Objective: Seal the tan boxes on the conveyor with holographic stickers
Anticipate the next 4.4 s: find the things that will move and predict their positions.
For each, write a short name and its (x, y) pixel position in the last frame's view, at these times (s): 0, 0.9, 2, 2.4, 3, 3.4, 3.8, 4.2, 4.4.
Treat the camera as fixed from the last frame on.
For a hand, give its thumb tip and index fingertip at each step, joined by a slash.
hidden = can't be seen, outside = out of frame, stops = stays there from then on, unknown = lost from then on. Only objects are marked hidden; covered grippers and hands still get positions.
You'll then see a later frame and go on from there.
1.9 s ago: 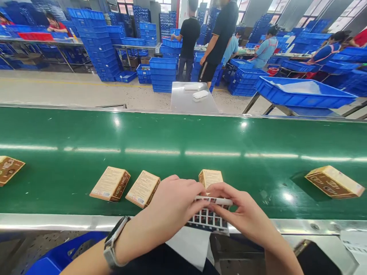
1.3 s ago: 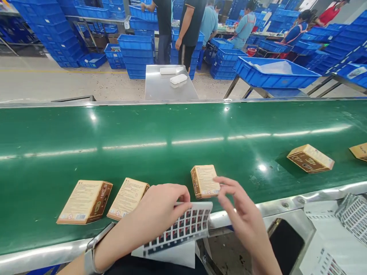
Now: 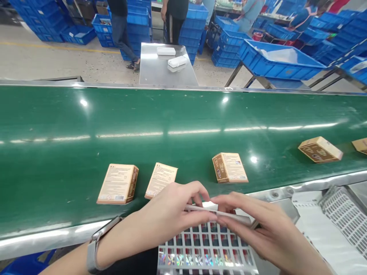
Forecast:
holographic sticker sheet: (206, 241) (150, 236) (96, 255) (74, 255) (69, 251) (61, 247) (89, 250) (85, 252) (68, 243)
left hand: (215, 217)/(209, 207) (149, 231)/(143, 236) (103, 241)/(105, 233) (92, 227)/(89, 238) (80, 225)/(74, 239) (76, 220)/(74, 232) (102, 228)/(96, 235) (99, 232)/(94, 236) (73, 229)/(77, 233)
right hand: (220, 215)/(211, 201) (179, 175)/(179, 174) (117, 230)/(111, 226) (103, 225)/(92, 226) (96, 225)/(90, 234) (90, 227)/(83, 230) (142, 181)/(149, 179) (144, 179)/(159, 174) (130, 185)/(143, 174)

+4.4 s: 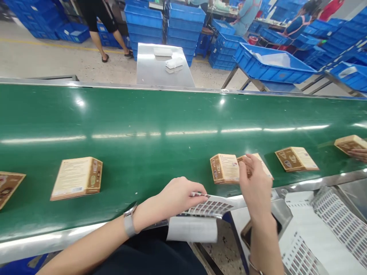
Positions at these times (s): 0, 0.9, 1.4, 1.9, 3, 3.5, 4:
holographic sticker sheet: (206, 208) (111, 225) (120, 226) (134, 227) (114, 255) (111, 239) (119, 249)
left hand: (207, 197)/(206, 201) (100, 217)/(106, 221) (111, 219)/(111, 223) (127, 214)/(125, 219) (109, 230)/(114, 237) (90, 230)/(94, 236) (112, 230)/(113, 236)
right hand: (242, 163)/(244, 154) (136, 191)/(137, 192) (123, 169)/(130, 170) (139, 164)/(146, 167) (123, 230)/(116, 232) (119, 180)/(124, 175) (123, 169)/(128, 168)

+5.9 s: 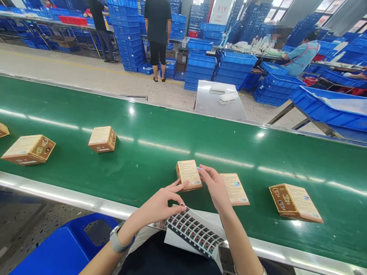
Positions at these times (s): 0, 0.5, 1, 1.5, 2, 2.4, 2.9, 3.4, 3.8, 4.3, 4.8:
holographic sticker sheet: (195, 231) (206, 231) (202, 225) (161, 218) (136, 245) (165, 246) (180, 245) (195, 243) (178, 247) (150, 218) (145, 222)
tan printed box: (189, 175) (199, 175) (214, 188) (214, 188) (214, 188) (214, 188) (214, 188) (214, 188) (214, 188) hidden hidden
tan printed box: (102, 139) (102, 139) (102, 139) (102, 139) (132, 159) (149, 197) (169, 194) (186, 195) (195, 206) stops
left hand: (187, 210)/(186, 212) (199, 212)/(197, 216) (195, 198)/(194, 207) (148, 202)/(154, 206) (136, 245)/(137, 247) (161, 231)/(165, 231) (175, 228)/(177, 230) (186, 224)/(187, 226) (179, 221)/(180, 223) (131, 212)/(133, 213) (132, 217)/(138, 214)
right hand: (201, 168)/(199, 166) (206, 168)/(206, 171) (201, 201)/(197, 197) (158, 196)/(156, 201) (144, 166)/(130, 139) (172, 190)/(172, 163) (185, 179)/(184, 180) (198, 177)/(204, 172) (176, 216)/(173, 216) (153, 183)/(153, 186) (131, 166)/(135, 169)

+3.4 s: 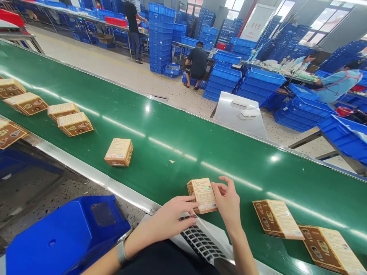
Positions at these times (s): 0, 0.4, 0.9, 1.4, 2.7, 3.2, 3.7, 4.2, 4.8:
holographic sticker sheet: (204, 243) (189, 241) (164, 207) (156, 211) (168, 255) outside (164, 233) (161, 227) (135, 190)
tan printed box: (202, 196) (214, 206) (214, 206) (214, 206) hidden hidden hidden hidden hidden
tan printed box: (75, 124) (75, 124) (75, 124) (75, 124) (75, 124) (75, 124) (75, 124) (75, 124) (146, 162)
left hand: (196, 223)/(196, 226) (192, 218)/(191, 220) (148, 197)/(149, 200) (145, 204)/(151, 203) (161, 232)/(156, 202) (164, 248)/(163, 242) (174, 211)/(171, 210) (167, 203)/(163, 212) (144, 173)/(143, 179)
right hand: (213, 182)/(218, 179) (191, 212)/(188, 212) (174, 176)/(172, 180) (152, 157)/(153, 160) (169, 226)/(168, 204) (179, 246)/(174, 238) (182, 215)/(177, 214) (182, 204)/(177, 198) (199, 193)/(198, 194)

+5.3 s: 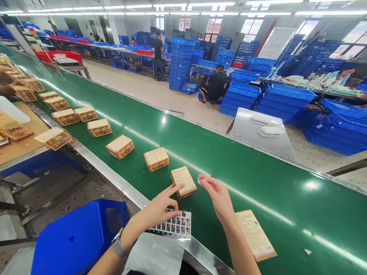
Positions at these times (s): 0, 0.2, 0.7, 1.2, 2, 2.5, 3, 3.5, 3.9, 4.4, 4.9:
holographic sticker sheet: (172, 224) (176, 226) (187, 235) (170, 230) (172, 209) (185, 224) (191, 223) (185, 221) (175, 215) (184, 231) (193, 241)
tan printed box: (183, 182) (184, 183) (192, 189) (266, 241) stops
tan printed box: (156, 159) (156, 159) (156, 159) (156, 159) (183, 175) (189, 179) (258, 235) stops
tan printed box: (120, 147) (120, 147) (120, 147) (120, 147) (120, 147) (120, 147) (120, 147) (120, 147) (173, 182) (180, 186) (191, 192)
left hand: (182, 215)/(178, 219) (185, 216)/(181, 220) (197, 225)/(189, 230) (177, 213)/(175, 219) (180, 202)/(178, 203) (189, 216)/(188, 219) (196, 216)/(193, 219) (183, 209)/(182, 214) (172, 207)/(171, 211) (180, 224)/(181, 229) (190, 234)/(189, 238)
right hand: (202, 180)/(200, 179) (193, 173)/(191, 174) (200, 180)/(201, 182) (191, 202)/(188, 195) (195, 171)/(198, 167) (201, 174)/(199, 176) (220, 180)/(223, 177) (195, 208)/(190, 205) (197, 193)/(195, 196) (191, 178)/(189, 181) (199, 183)/(204, 181)

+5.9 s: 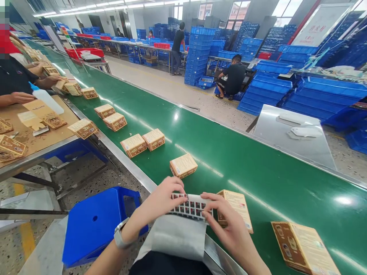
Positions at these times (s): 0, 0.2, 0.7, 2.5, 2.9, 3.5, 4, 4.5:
holographic sticker sheet: (188, 208) (182, 193) (195, 220) (172, 233) (182, 236) (198, 242) (212, 247) (228, 259)
tan printed box: (183, 166) (188, 167) (199, 182) outside stops
tan printed box: (154, 139) (154, 139) (154, 139) (179, 166) (200, 177) (248, 204) (319, 243) (319, 243)
tan printed box: (134, 145) (134, 145) (134, 145) (134, 145) (134, 145) (223, 220) (249, 203) (274, 209)
left hand: (186, 196)/(185, 199) (183, 186)/(181, 187) (191, 210)/(192, 214) (179, 227)/(175, 225) unknown
right hand: (206, 210)/(204, 212) (222, 187)/(218, 187) (208, 174)/(207, 178) (180, 175)/(198, 152) unknown

